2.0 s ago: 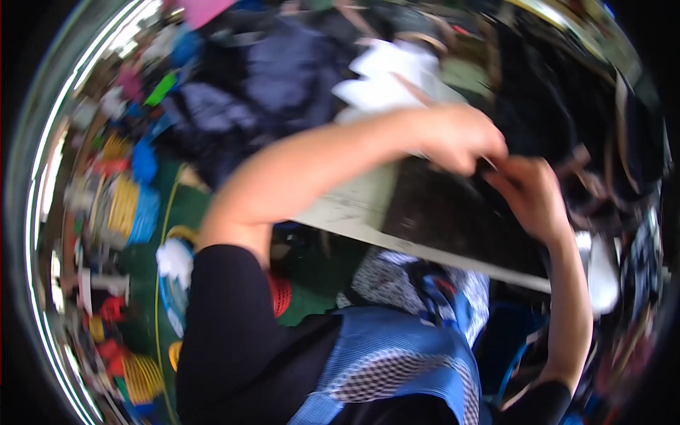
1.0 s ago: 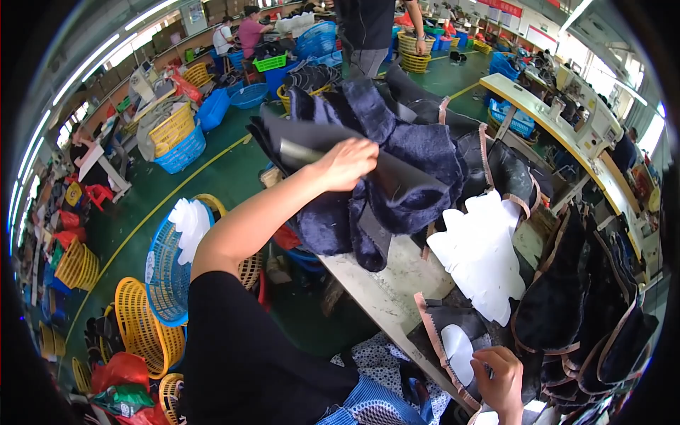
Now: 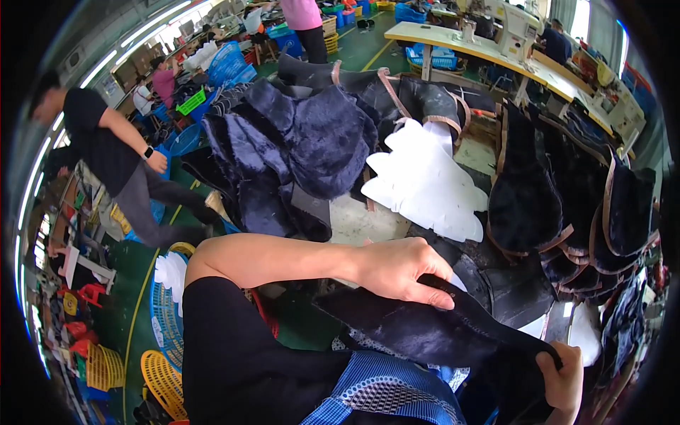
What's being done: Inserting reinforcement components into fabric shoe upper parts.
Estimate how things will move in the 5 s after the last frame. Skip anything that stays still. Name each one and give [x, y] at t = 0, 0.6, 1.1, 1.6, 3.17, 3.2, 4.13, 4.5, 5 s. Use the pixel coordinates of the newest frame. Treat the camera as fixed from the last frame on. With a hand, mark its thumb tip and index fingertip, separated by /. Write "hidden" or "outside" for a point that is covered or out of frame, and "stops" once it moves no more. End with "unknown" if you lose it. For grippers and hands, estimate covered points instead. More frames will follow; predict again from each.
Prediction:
navy fur lining piece: [436, 329] [453, 345] [456, 296] [455, 298] [452, 277] [452, 277] [452, 275] [449, 269] [443, 295]
black shoe upper with tan trim: [491, 285] [491, 285] [491, 285] [491, 285] [491, 285] [491, 285] [491, 285] [480, 293] [463, 304]
left hand: [443, 314]/[432, 300] [425, 337]/[425, 321] [433, 267]/[431, 256] [428, 282]/[423, 271] [422, 261]/[411, 257] [422, 261]/[411, 256] [425, 258]/[416, 256] [425, 258]/[416, 251] [432, 288]/[440, 262]
right hand: [533, 360]/[544, 368] [495, 379]/[518, 337] [485, 298]/[499, 304] [473, 302]/[487, 305] [474, 287]/[481, 287] [474, 287]/[481, 288] [472, 286]/[482, 284] [451, 271]/[458, 260] [446, 284]/[450, 275]

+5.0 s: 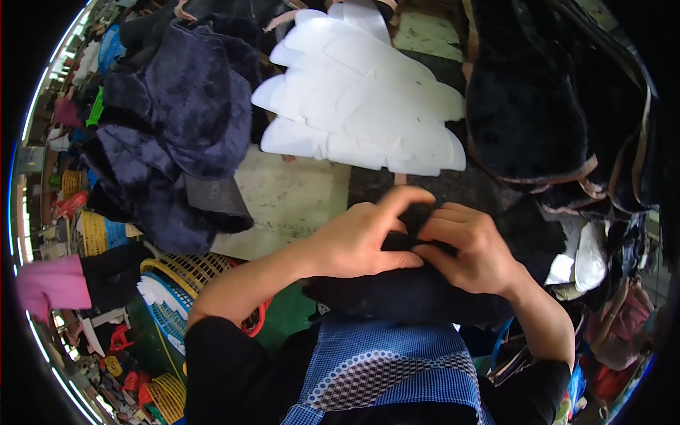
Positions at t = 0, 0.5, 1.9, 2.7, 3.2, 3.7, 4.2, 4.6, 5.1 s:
navy fur lining piece: [425, 287] [435, 270] [535, 239] [469, 266] [423, 265] [440, 276] [468, 282] [472, 274] [465, 270]
black shoe upper with tan trim: [448, 259] [433, 288] [549, 229] [468, 273] [431, 274] [438, 286] [462, 291] [466, 285] [456, 283]
left hand: [409, 252]/[414, 209] [407, 230]/[416, 221] [585, 234]/[590, 199] [398, 243]/[404, 221] [421, 232]/[423, 217] [403, 245]/[434, 242] [432, 261]/[450, 245] [437, 260]/[457, 240] [482, 230]/[499, 199]
right hand: [428, 249]/[432, 237] [476, 249]/[487, 242] [527, 278]/[538, 257] [392, 314]/[406, 278] [483, 270]/[488, 267] [493, 234]/[503, 229] [489, 227]/[504, 224] [512, 232]/[521, 230] [511, 216]/[520, 213]

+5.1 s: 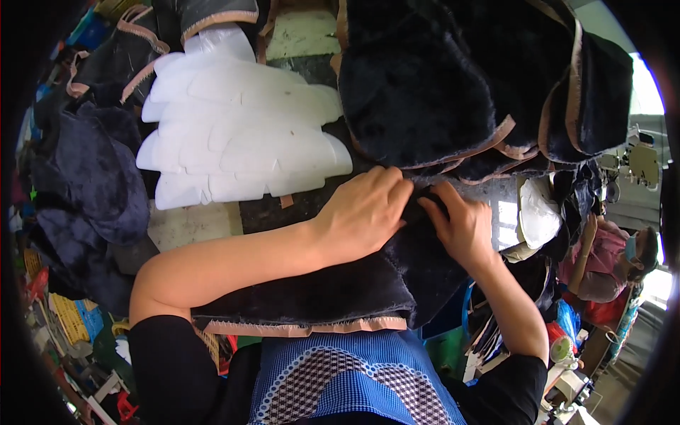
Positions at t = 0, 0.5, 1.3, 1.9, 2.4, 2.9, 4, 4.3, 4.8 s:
navy fur lining piece: [388, 271] [394, 274] [395, 267] [420, 244] [402, 240] [405, 219] [402, 201] [398, 225] [394, 260]
black shoe upper with tan trim: [382, 285] [386, 285] [386, 278] [416, 251] [399, 244] [402, 229] [402, 207] [392, 235] [384, 268]
left hand: [397, 226]/[409, 190] [440, 245]/[449, 226] [463, 214]/[445, 213] [384, 288]/[428, 229] [371, 280]/[404, 238] [375, 257]/[416, 225] [394, 272]/[427, 248] [431, 208]/[433, 192] [433, 200]/[424, 219]
right hand: [428, 203]/[438, 198] [475, 229]/[473, 228] [475, 215]/[470, 204] [506, 212]/[504, 198] [477, 216]/[485, 210] [470, 203]/[477, 199] [428, 241]/[445, 203] [456, 235]/[484, 207] [468, 272]/[481, 273]

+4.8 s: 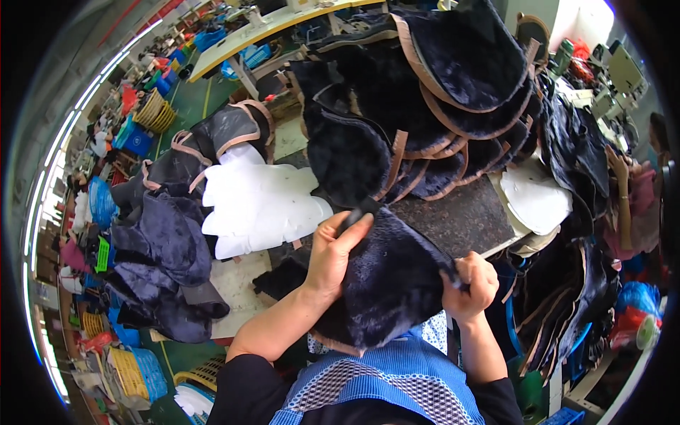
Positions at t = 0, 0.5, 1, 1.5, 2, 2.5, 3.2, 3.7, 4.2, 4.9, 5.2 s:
navy fur lining piece: [382, 278] [414, 34] [440, 37] [440, 37] [440, 37] [440, 37] hidden hidden hidden hidden hidden
black shoe upper with tan trim: [377, 287] [402, 48] [437, 48] [437, 48] [437, 48] [437, 48] hidden hidden hidden hidden hidden
black shoe upper with tan trim: [221, 133] [221, 133] [221, 133] [219, 129] [111, 140] [340, 264] [355, 280] [355, 253] [355, 260] stops
fur-lined shoe upper with tan trim: [348, 154] [348, 154] [348, 154] [348, 154] [331, 155] outside [455, 59] stops
right hand: [441, 268]/[451, 265] [513, 57]/[513, 63] [555, 106]/[558, 103] [501, 202]/[498, 199] [360, 167]/[366, 132] outside [377, 190]/[378, 179] [470, 226]/[471, 214] [536, 225]/[535, 199] [513, 247]/[518, 241] [511, 247]/[516, 241]

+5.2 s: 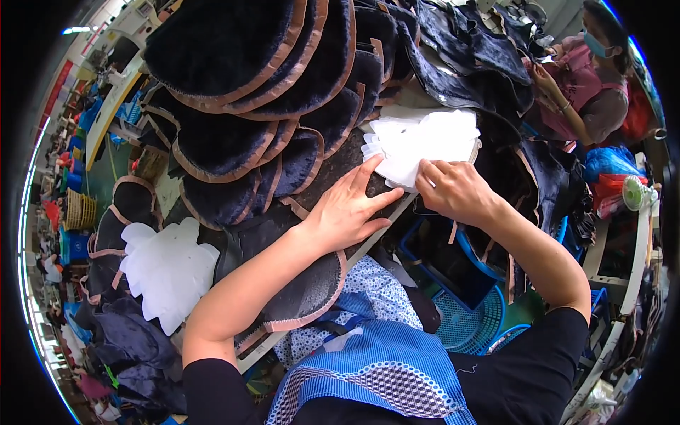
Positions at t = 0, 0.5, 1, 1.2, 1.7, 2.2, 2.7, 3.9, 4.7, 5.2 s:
white crescent toe reinforcement: [425, 151] [421, 155] [423, 153] [421, 150] [472, 76] [300, 283] [316, 271] [285, 297] stops
left hand: [385, 220]/[405, 191] [385, 219]/[402, 191] [387, 216]/[403, 187] [386, 215]/[402, 186] [349, 220]/[353, 187] [278, 301]/[295, 295] [307, 284]/[295, 286] [223, 292]/[213, 283] [218, 279]/[189, 257] [213, 282]/[180, 256]
right hand: [429, 188]/[432, 180] [437, 160]/[438, 155] [431, 181]/[433, 160] [429, 183]/[431, 163] [528, 79]/[509, 80] [336, 252]/[336, 259] [343, 254]/[355, 254] [223, 242]/[229, 227] [215, 253]/[215, 240] [219, 252]/[217, 239]

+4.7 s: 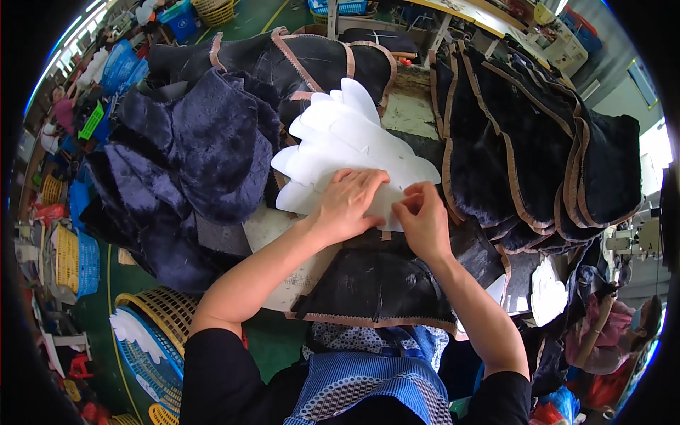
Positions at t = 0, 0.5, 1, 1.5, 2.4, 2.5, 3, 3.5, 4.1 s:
black shoe upper with tan trim: [404, 282] [404, 282] [404, 282] [404, 282] [404, 282] [404, 282] [404, 282] [416, 272] [427, 271]
white notched heel reinforcement: [391, 202] [392, 193] [400, 193] [515, 221] [376, 299] [376, 299] [380, 305] [380, 284] hidden
left hand: [376, 221]/[388, 181] [361, 215]/[379, 169] [347, 206]/[379, 154] [349, 215]/[359, 172] [351, 287]/[331, 300] [350, 289]/[329, 302] [354, 327]/[365, 289] [382, 287]/[375, 271] [381, 262]/[375, 253]
right hand: [402, 205]/[412, 197] [404, 207]/[413, 198] [398, 195]/[405, 190] [502, 243]/[512, 221] [410, 288]/[409, 298] [409, 289]/[411, 299] [400, 317]/[401, 297] [387, 291]/[392, 278] [445, 341]/[459, 320]

